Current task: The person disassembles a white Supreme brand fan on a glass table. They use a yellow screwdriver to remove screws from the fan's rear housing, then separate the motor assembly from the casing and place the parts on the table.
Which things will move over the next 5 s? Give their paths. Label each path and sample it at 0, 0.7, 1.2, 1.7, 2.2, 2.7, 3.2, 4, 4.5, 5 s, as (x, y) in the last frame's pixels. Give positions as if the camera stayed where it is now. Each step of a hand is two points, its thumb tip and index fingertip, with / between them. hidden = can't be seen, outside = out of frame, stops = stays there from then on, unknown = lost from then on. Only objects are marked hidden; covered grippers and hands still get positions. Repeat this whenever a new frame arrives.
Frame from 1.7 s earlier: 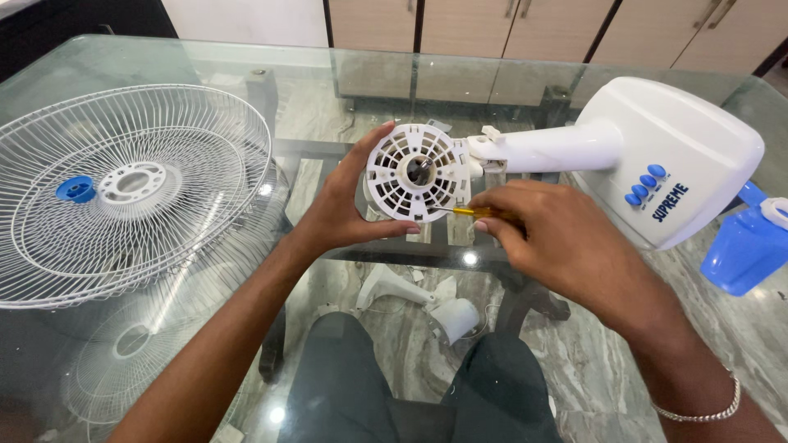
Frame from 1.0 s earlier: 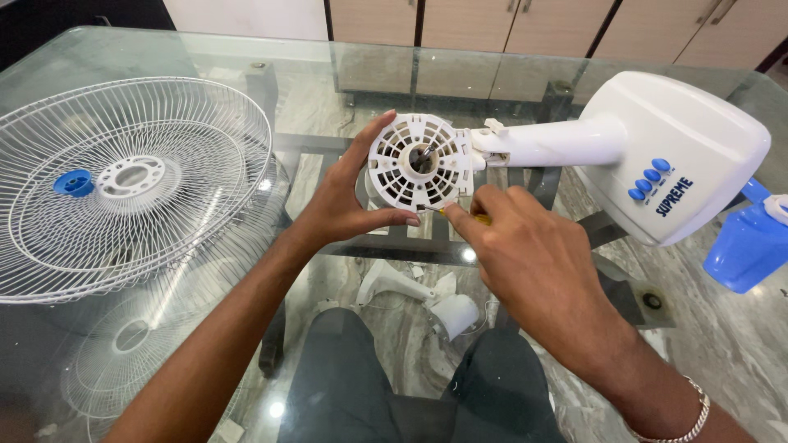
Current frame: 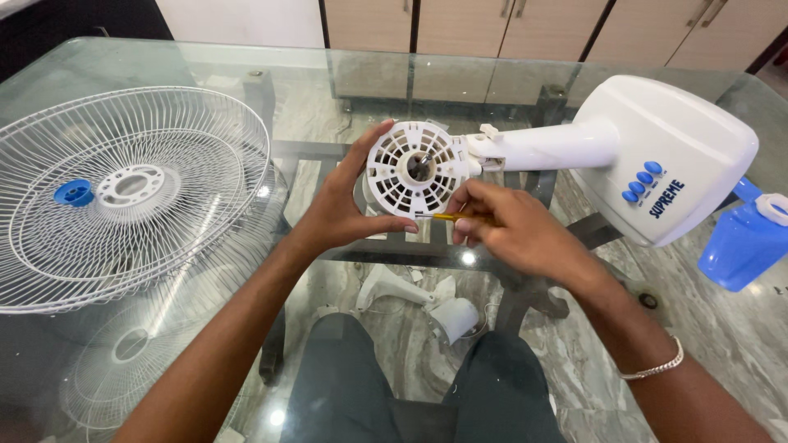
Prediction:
yellow screwdriver: (458, 217) (506, 167) (493, 162) (469, 161) (477, 153) (506, 171) (499, 183) (493, 183) (484, 182) (491, 178)
left hand: (413, 231)/(388, 121) (413, 227)/(388, 119) (411, 226)/(389, 117) (415, 214)/(388, 100) (428, 230)/(401, 99) (427, 224)/(414, 108) (416, 251)/(423, 108) (421, 230)/(425, 110) (419, 217)/(424, 110) (414, 209)/(420, 108)
right hand: (455, 220)/(449, 214) (520, 177)/(514, 165) (498, 167)/(499, 158) (478, 173)/(478, 167) (484, 161)/(476, 154) (520, 177)/(509, 163) (511, 180)/(504, 177) (504, 191)/(503, 184) (514, 191)/(496, 175) (510, 173)/(493, 170)

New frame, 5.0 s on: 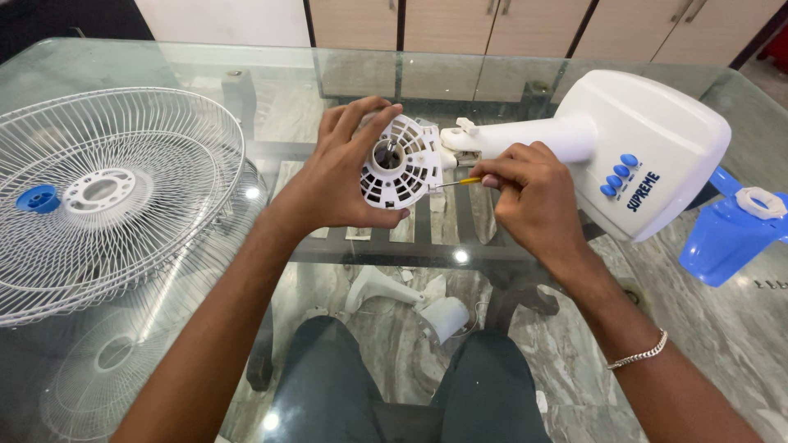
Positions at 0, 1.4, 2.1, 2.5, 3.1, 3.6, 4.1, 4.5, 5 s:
yellow screwdriver: (474, 180) (474, 179) (461, 186) (468, 178) (468, 177) (517, 138) (492, 134) (486, 137) (483, 132)
round white slotted motor cover: (395, 161) (389, 156) (398, 153) (400, 154) (395, 150) (389, 143) (399, 154) (401, 158) (403, 165)
white Supreme fan body with base: (557, 139) (559, 137) (566, 138) (574, 140) (569, 139) stops
left hand: (396, 213)/(398, 109) (420, 195)/(371, 132) (427, 193)/(374, 124) (426, 195)/(378, 130) (422, 190)/(372, 117) (423, 203)/(358, 102) (426, 208)/(382, 101) (425, 217)/(390, 108) (422, 217)/(397, 109)
right hand: (493, 174)/(475, 171) (495, 174)/(481, 178) (434, 201)/(454, 111) (442, 195)/(439, 113) (446, 203)/(443, 124) (502, 142)/(505, 131) (493, 148)/(486, 120) (496, 147)/(486, 124) (508, 142)/(486, 120)

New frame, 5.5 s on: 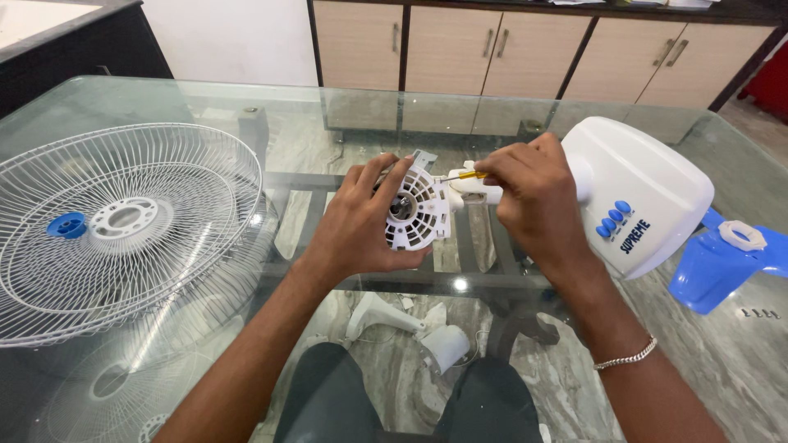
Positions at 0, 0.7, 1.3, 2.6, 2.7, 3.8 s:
yellow screwdriver: (474, 175) (486, 180) (501, 202) (496, 198) (494, 199) (456, 230)
left hand: (422, 250)/(405, 160) (423, 255)/(409, 165) (426, 252)/(410, 161) (425, 254)/(413, 167) (426, 252)/(413, 166) (398, 267)/(368, 147)
right hand: (495, 176)/(482, 169) (506, 182)/(497, 174) (470, 183)/(465, 167) (451, 197)/(458, 176) (448, 197)/(459, 176) (428, 212)/(428, 166)

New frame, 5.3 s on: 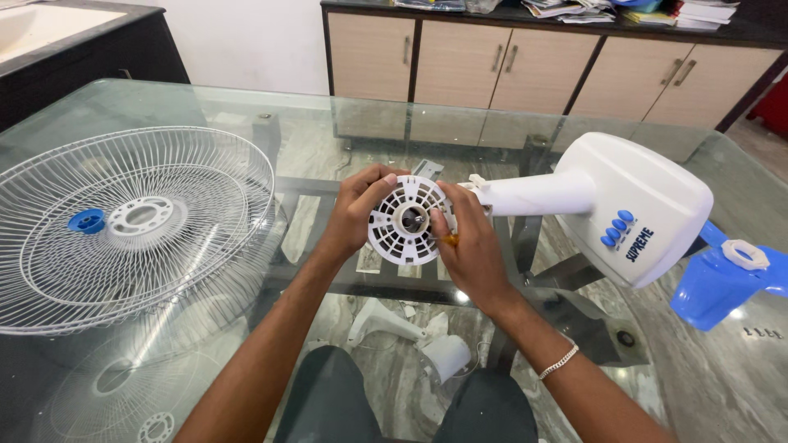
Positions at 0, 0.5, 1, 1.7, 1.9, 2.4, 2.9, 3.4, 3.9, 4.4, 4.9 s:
yellow screwdriver: (448, 239) (445, 241) (443, 237) (439, 232) (440, 231) (439, 197) (454, 211) (449, 228) (451, 234) (439, 234) (460, 227)
round white slotted motor cover: (410, 220) (410, 222) (406, 219) (405, 216) (405, 216) (396, 197) (400, 198) (398, 196) (402, 196) (403, 194) (397, 196)
left hand: (390, 180)/(406, 184) (386, 182)/(399, 190) (342, 191)/(377, 180) (384, 212)/(378, 194) (384, 212)/(378, 196) (409, 253)/(364, 173) (411, 242)/(373, 175) (406, 236)/(372, 176) (408, 247)/(371, 168) (406, 238)/(384, 181) (401, 244)/(377, 189)
right hand: (433, 213)/(441, 183) (433, 212)/(438, 182) (430, 211)/(437, 181) (431, 207)/(432, 175) (430, 206)/(431, 175) (417, 187)/(421, 164) (427, 204)/(429, 160) (422, 228)/(424, 167) (427, 226)/(427, 170) (424, 232)/(431, 174) (434, 221)/(435, 171)

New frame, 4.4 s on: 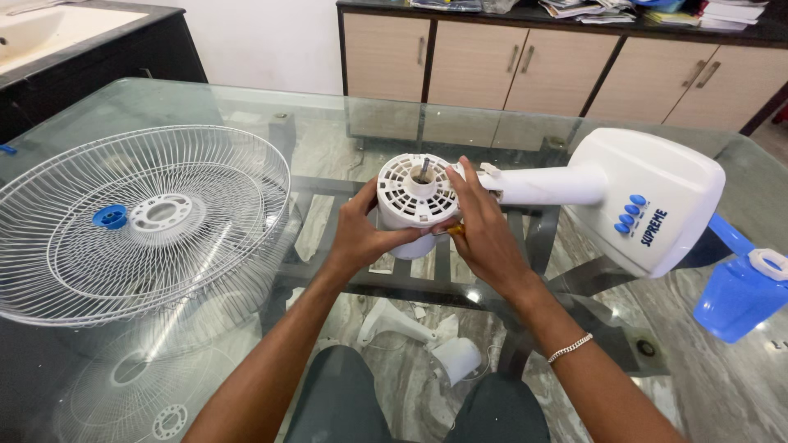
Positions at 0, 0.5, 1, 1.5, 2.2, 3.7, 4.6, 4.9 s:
yellow screwdriver: (456, 229) (477, 223) (523, 205) (559, 286) hidden (563, 305) stops
white Supreme fan body with base: (568, 186) (573, 195) (577, 203) (565, 204) (569, 199) stops
left hand: (422, 232)/(402, 175) (417, 239)/(394, 183) (409, 238)/(378, 157) (418, 253)/(379, 157) (418, 245)/(378, 155) (416, 246)/(405, 185) (405, 239)/(390, 158) (407, 237)/(389, 155)
right hand: (440, 227)/(449, 169) (451, 216)/(454, 166) (520, 210)/(518, 218) (556, 293)/(573, 301) (480, 246)/(516, 184) (405, 226)/(435, 151) (419, 236)/(433, 158) (423, 232)/(436, 158)

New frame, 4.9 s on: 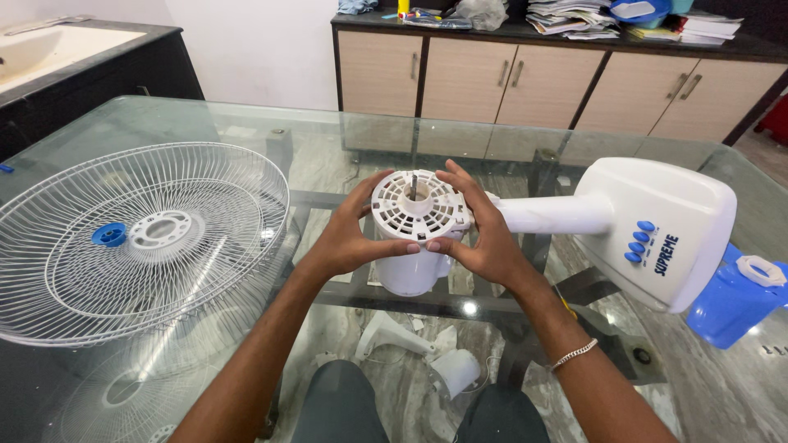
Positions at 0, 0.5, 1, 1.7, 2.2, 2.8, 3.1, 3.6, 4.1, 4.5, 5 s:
round white slotted motor cover: (417, 204) (409, 178) (412, 179) (393, 174) (276, 179) (193, 222) (196, 229) (214, 231) stops
left hand: (412, 254)/(391, 172) (413, 225)/(377, 150) (407, 242)/(383, 129) (403, 235)/(350, 108) (309, 229)/(213, 136) (221, 257)/(144, 196) (222, 258)/(162, 204) (248, 254)/(179, 207) (250, 248)/(195, 232) (250, 246)/(188, 243) (228, 234)/(173, 234)
right hand: (427, 248)/(438, 175) (439, 209)/(442, 169) (465, 182)/(463, 154) (458, 183)/(460, 155) (369, 250)/(382, 191) (293, 280)/(316, 222) (298, 281)/(322, 236) (300, 282)/(315, 248) stops

